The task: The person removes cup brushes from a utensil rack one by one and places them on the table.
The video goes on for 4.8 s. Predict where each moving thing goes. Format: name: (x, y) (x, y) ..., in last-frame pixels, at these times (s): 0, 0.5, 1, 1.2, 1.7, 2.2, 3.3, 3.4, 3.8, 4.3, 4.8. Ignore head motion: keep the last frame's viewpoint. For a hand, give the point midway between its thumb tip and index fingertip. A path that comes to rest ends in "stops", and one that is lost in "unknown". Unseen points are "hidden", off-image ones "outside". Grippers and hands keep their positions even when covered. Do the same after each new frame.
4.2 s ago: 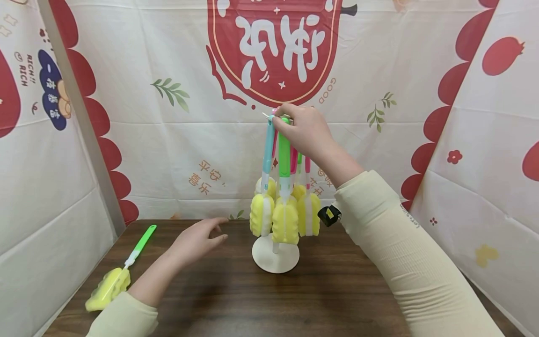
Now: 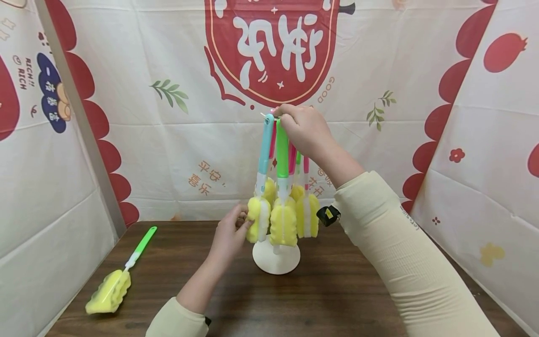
blue-handled sponge cup brush: (261, 183) (253, 179) (242, 184) (237, 186) (224, 191) (211, 199) (190, 214) (188, 216) (174, 218) (161, 230) (152, 242)
left hand: (261, 218) (255, 216) (245, 220) (239, 223) (226, 230) (210, 237) (181, 250) (179, 250) (168, 253) (156, 262) (146, 274)

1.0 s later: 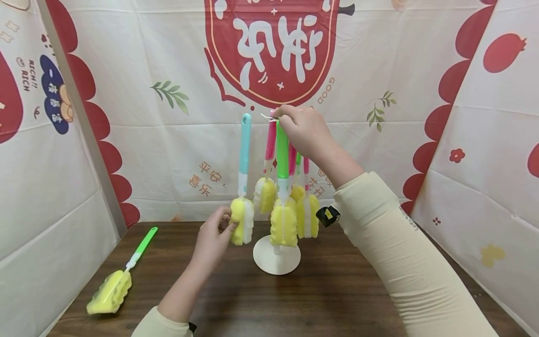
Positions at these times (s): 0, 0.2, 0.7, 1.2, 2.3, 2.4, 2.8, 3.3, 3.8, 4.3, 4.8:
blue-handled sponge cup brush: (243, 184) (237, 186) (225, 191) (211, 199) (191, 214) (188, 216) (175, 218) (162, 230) (154, 241) (151, 252) (150, 256)
left hand: (245, 220) (239, 223) (226, 230) (211, 237) (182, 249) (180, 250) (169, 253) (157, 262) (148, 273) (145, 282) (145, 284)

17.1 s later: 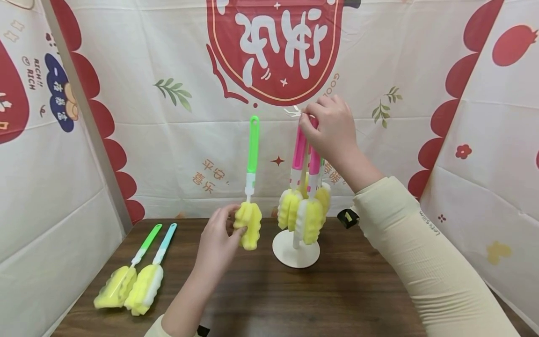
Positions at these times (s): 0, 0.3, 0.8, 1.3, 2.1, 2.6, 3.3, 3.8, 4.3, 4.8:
green-handled sponge cup brush: (250, 184) (244, 188) (229, 196) (214, 205) (197, 227) (187, 236) (178, 244) (175, 253) (175, 257) (173, 260)
left hand: (251, 219) (245, 224) (231, 232) (217, 239) (198, 257) (186, 266) (178, 270) (176, 278) (175, 281) (175, 283)

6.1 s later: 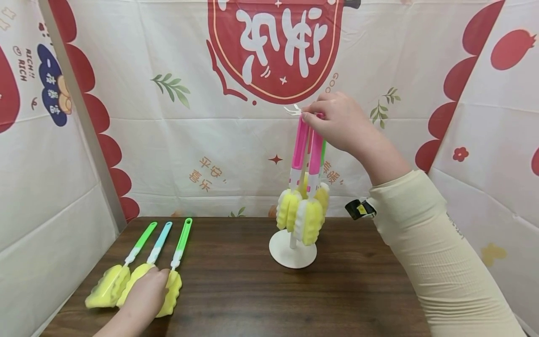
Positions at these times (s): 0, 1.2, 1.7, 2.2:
left hand: (178, 284) (178, 283) (180, 280) (188, 270)
right hand: (312, 115) (313, 116) (313, 115) (330, 101)

